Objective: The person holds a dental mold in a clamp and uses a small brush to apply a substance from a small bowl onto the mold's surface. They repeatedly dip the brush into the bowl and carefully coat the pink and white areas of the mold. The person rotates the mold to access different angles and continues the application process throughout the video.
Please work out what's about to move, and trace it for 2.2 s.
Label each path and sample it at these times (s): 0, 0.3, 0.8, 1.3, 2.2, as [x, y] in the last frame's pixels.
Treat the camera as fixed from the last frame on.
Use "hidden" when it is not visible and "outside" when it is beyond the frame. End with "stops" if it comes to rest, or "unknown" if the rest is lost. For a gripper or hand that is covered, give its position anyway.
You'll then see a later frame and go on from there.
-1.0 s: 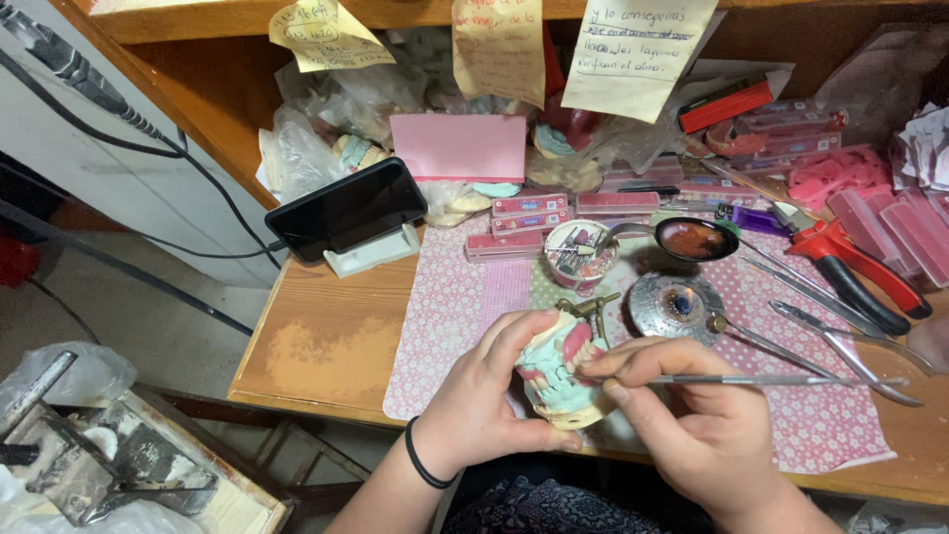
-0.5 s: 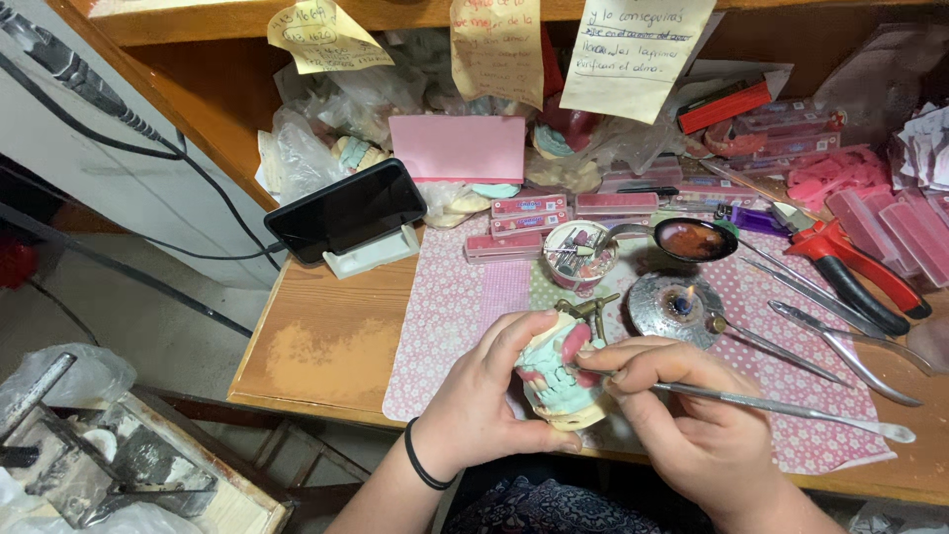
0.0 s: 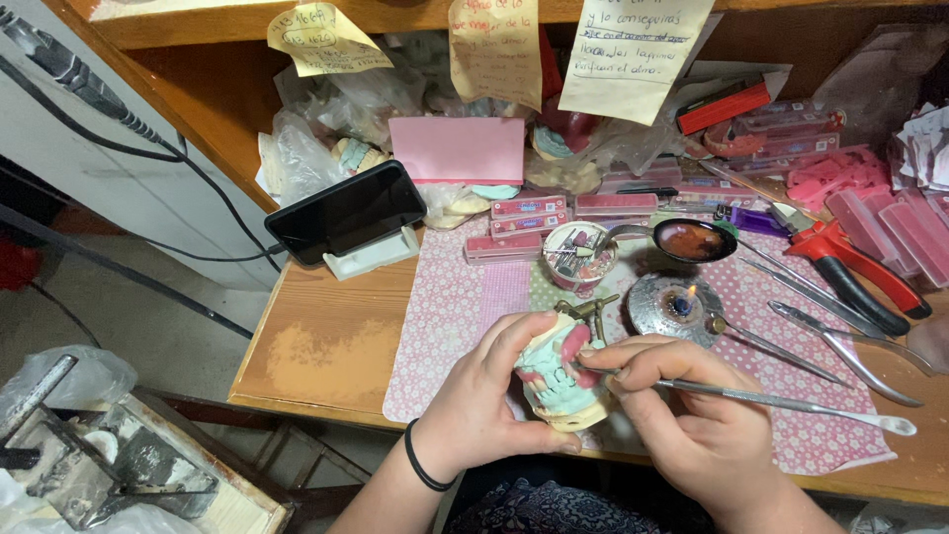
thin metal wax spatula: [762, 399] [764, 381] [764, 352] [760, 353] [751, 351]

